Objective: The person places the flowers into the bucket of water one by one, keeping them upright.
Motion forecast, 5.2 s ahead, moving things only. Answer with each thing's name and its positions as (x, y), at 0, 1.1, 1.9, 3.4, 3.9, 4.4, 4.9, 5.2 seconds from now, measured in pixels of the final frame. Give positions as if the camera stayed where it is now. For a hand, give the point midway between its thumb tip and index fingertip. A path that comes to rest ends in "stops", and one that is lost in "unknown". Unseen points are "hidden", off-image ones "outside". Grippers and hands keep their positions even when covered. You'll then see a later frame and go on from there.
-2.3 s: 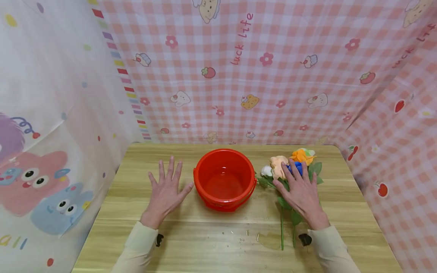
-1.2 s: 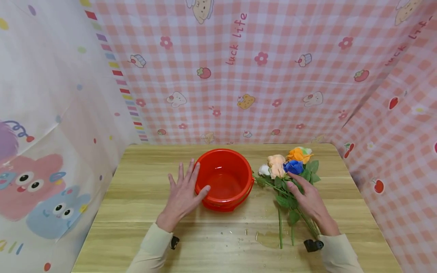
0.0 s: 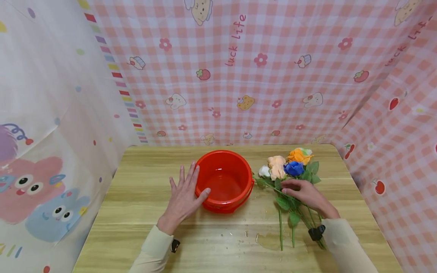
blue rose with small leaves: (268, 184) (266, 184) (266, 180) (270, 142) (269, 126) (253, 121) (236, 129) (228, 136)
left hand: (203, 175) (199, 177) (198, 180) (196, 172) stops
right hand: (278, 184) (273, 190) (275, 187) (273, 159) (264, 147) (246, 142) (229, 147) (223, 151)

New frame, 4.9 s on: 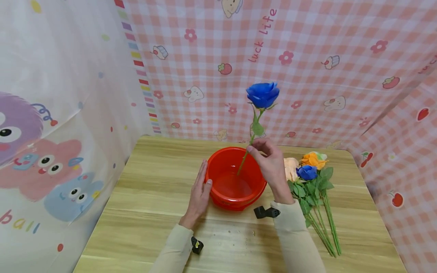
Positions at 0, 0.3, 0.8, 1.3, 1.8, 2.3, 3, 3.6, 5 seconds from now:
blue rose with small leaves: (256, 127) (246, 134) (237, 141) (228, 144) (223, 148) (221, 152) stops
right hand: (247, 145) (239, 149) (232, 155) (226, 158) (222, 162) (221, 164) (228, 160) (255, 157) (321, 185)

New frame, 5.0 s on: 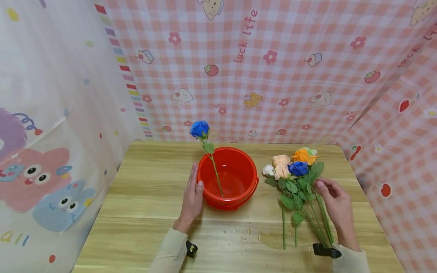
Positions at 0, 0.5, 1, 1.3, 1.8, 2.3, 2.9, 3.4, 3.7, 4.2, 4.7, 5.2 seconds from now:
blue rose with large leaves: (307, 192) (307, 192) (307, 192) (307, 192) (307, 192) (310, 190) (319, 181) (321, 169) (319, 161) (309, 149) (290, 141) (267, 134)
right hand: (311, 180) (314, 188) (310, 197) (308, 201) (306, 203) (309, 201) (318, 191) (317, 181) (314, 175) (303, 164) (286, 158) (263, 154)

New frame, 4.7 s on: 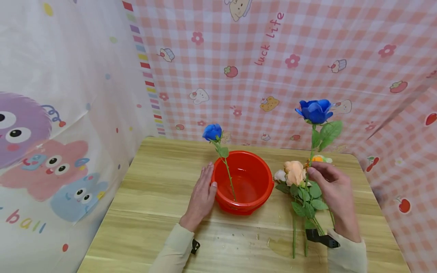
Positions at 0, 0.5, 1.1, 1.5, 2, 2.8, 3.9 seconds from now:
blue rose with large leaves: (312, 149) (288, 140) (263, 137) (247, 142) (238, 150) (233, 155) (233, 162)
right hand: (303, 165) (280, 159) (256, 155) (241, 158) (234, 165) (232, 168) (233, 171)

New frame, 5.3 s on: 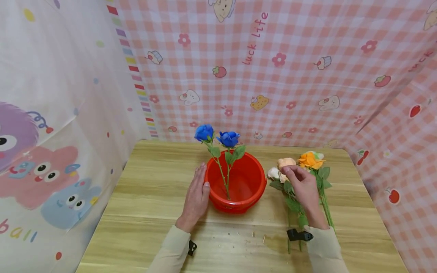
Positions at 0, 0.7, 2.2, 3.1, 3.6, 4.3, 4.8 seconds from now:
right hand: (279, 167) (309, 178) (326, 201) (321, 201) (320, 202) (324, 200) (322, 198)

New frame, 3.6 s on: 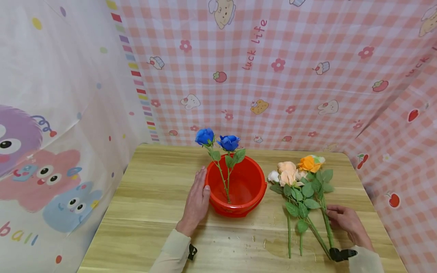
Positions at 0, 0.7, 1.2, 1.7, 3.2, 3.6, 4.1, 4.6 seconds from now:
pale green rose: (322, 192) (325, 188) (323, 184) (315, 178) (317, 160) (316, 154) (314, 143) (307, 132)
orange rose: (312, 170) (311, 169) (308, 166) (298, 161) (284, 169) stops
right hand: (321, 205) (324, 203) (322, 201) (315, 198) (308, 185) (305, 178) (299, 172) (291, 163)

